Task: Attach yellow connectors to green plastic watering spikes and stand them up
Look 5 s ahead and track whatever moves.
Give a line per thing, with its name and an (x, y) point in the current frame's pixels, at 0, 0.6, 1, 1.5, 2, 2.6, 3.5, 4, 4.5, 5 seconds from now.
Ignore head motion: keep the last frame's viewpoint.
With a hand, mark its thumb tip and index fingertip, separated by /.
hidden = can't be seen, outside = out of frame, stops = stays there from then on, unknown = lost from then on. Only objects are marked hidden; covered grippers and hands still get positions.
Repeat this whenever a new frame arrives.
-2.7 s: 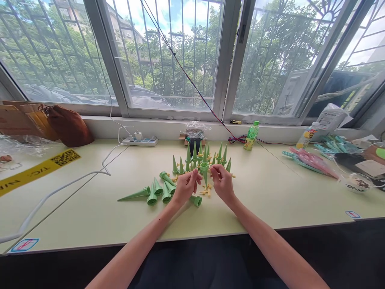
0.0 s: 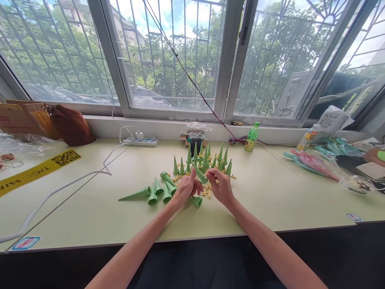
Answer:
left hand: (196, 169)/(204, 192) (199, 172)/(206, 190) (207, 181)/(200, 188) (206, 182)/(197, 186) (206, 179)/(200, 184) (196, 169)/(204, 189) (203, 176)/(203, 179) (204, 180)/(206, 177) (199, 172)/(201, 175) (203, 174)/(207, 188)

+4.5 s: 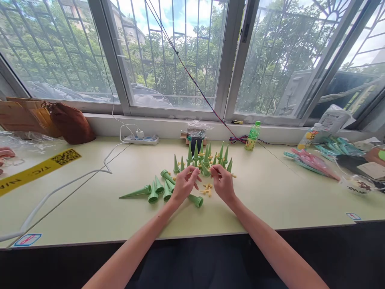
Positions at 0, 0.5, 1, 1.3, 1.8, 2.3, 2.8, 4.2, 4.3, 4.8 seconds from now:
green plastic watering spike: (205, 170) (204, 174) (205, 177) (204, 177) (203, 174) (203, 172) (201, 172) (199, 179) stops
yellow connector: (209, 170) (208, 172) (207, 173) (207, 173) (207, 173) (207, 173) (205, 172) (202, 176) stops
left hand: (199, 170)/(201, 174) (203, 173)/(208, 187) (207, 180)/(200, 186) (207, 180)/(203, 184) (206, 179)/(204, 179) (206, 177)/(203, 177) (205, 177)/(203, 172) (201, 172)/(195, 174) stops
right hand: (212, 169)/(210, 173) (210, 171)/(208, 175) (210, 172)/(209, 176) (209, 172)/(209, 176) (208, 172)/(208, 176) (208, 171)/(208, 174) (206, 171)/(206, 177) (202, 177)/(206, 184) stops

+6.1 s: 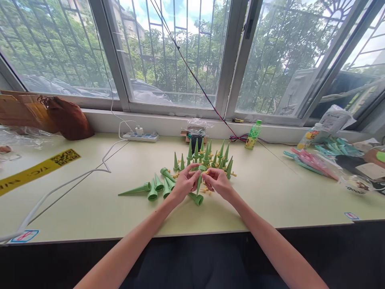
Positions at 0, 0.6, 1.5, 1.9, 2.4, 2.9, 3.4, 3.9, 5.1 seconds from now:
small yellow connector plug: hidden hidden hidden hidden hidden hidden (206, 179) (205, 174) (206, 170)
left hand: (203, 171)/(202, 167) (203, 170)/(203, 165) (201, 168)/(197, 169) (200, 174)/(198, 172) (200, 178)/(200, 176) (197, 178)/(200, 175) (198, 176)/(199, 176) stops
right hand: (203, 175)/(207, 180) (205, 171)/(206, 180) (211, 165)/(209, 176) (210, 173)/(208, 177) (208, 178)/(207, 180) (208, 177)/(206, 180) (207, 179)/(205, 181) (208, 175)/(205, 177) (208, 170)/(206, 172)

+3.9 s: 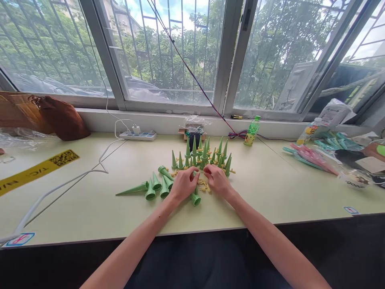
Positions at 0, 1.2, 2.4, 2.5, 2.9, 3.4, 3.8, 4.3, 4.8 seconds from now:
left hand: (200, 173)/(200, 174) (196, 173)/(198, 172) (198, 174)/(197, 173) (198, 172)/(197, 171) (197, 170)/(195, 168) (199, 171)/(197, 167) (203, 175)/(199, 166) stops

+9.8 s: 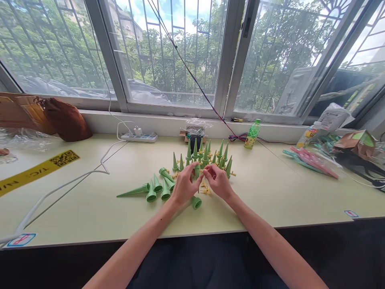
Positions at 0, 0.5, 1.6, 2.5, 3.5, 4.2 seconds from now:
right hand: (204, 171)/(205, 173) (205, 170)/(207, 177) (205, 170)/(209, 180) (204, 172)/(205, 176) stops

